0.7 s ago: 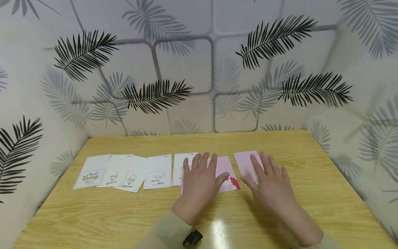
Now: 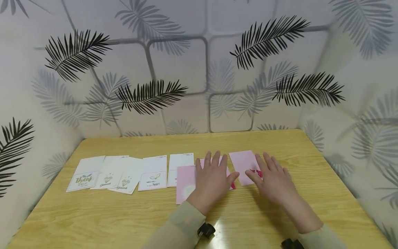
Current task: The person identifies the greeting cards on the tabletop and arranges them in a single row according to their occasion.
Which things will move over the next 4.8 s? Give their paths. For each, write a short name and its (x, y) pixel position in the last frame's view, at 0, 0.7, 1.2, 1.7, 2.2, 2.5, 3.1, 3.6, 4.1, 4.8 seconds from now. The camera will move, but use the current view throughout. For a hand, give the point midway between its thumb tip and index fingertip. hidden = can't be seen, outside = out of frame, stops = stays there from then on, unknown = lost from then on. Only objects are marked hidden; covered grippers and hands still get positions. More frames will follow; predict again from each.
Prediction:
pink unicorn greeting card: (246, 167) (246, 167) (246, 167) (246, 167) (246, 167) (247, 168) (247, 168) (249, 166) (250, 161) (266, 154)
left hand: (230, 161) (234, 165) stops
right hand: (247, 160) (251, 165) (252, 166) (253, 170) (256, 169) (255, 170) (257, 164) (258, 163) (260, 160) (274, 155)

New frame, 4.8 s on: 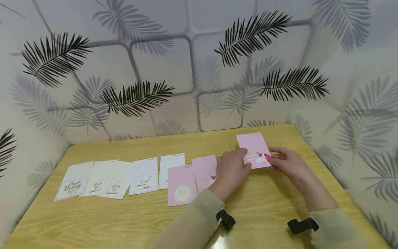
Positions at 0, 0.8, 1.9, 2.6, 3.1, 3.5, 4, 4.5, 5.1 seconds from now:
pink unicorn greeting card: (254, 151) (270, 149) (276, 151) stops
left hand: (246, 155) (261, 158) (267, 162) (268, 161) (268, 162) (268, 161) (265, 159) (247, 154) (215, 158)
right hand: (263, 152) (280, 151) (285, 152) (284, 154) (284, 154) (284, 154) (285, 152) (277, 151) (252, 151)

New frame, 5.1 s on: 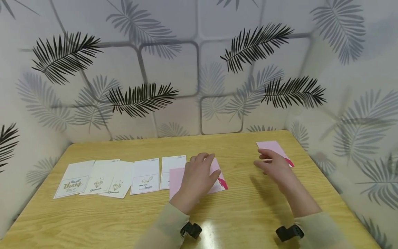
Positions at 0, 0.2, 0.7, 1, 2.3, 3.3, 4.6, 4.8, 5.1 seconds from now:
pink unicorn greeting card: (211, 175) (211, 175) (211, 175) (211, 175) (211, 175) (210, 174) (211, 165) (211, 163) (212, 159)
left hand: (217, 160) (208, 161) (198, 166) (198, 169) (200, 178) (200, 177) (201, 168) (201, 167) (202, 163)
right hand: (253, 154) (245, 154) (230, 158) (225, 160) (221, 165) (219, 168) (222, 161) stops

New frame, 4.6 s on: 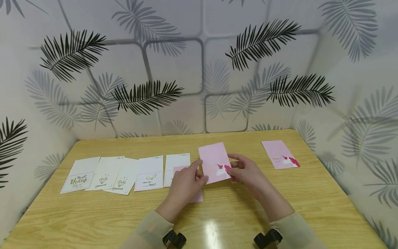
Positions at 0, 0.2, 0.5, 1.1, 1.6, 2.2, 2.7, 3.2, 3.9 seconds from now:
pink unicorn greeting card: (215, 163) (215, 162) (215, 158) (232, 152) (243, 151) (253, 153) (256, 154) stops
left hand: (205, 166) (205, 165) (206, 161) (223, 156) (236, 156) (245, 159) (249, 159) stops
right hand: (226, 160) (225, 160) (227, 158) (243, 152) (255, 152) (263, 157) (267, 159) stops

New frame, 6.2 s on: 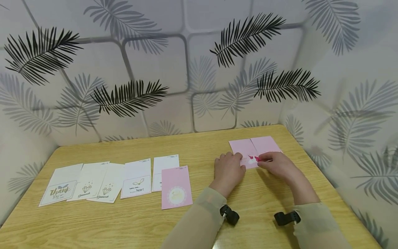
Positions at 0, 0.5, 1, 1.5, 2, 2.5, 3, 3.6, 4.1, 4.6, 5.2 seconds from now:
left hand: (240, 159) (232, 154) (200, 155) (173, 163) (168, 168) (168, 173) (168, 173) (168, 173) (168, 174) (169, 173) (167, 166)
right hand: (255, 158) (255, 154) (235, 155) (210, 162) (199, 165) (194, 166) (191, 169) (190, 169) (191, 169) (188, 172) (192, 171)

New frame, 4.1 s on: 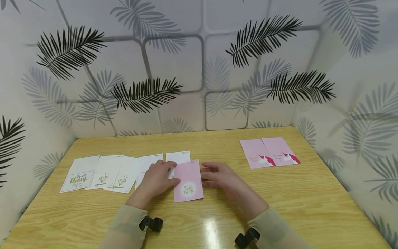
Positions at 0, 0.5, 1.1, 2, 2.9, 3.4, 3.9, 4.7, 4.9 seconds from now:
pink greeting card with white circle: (188, 181) (188, 180) (190, 175) (201, 161) (228, 151) (231, 153) stops
left hand: (180, 169) (180, 169) (179, 162) (190, 159) (218, 150) (222, 152) (223, 152) stops
right hand: (202, 166) (200, 169) (203, 167) (213, 157) (238, 151) (242, 153) stops

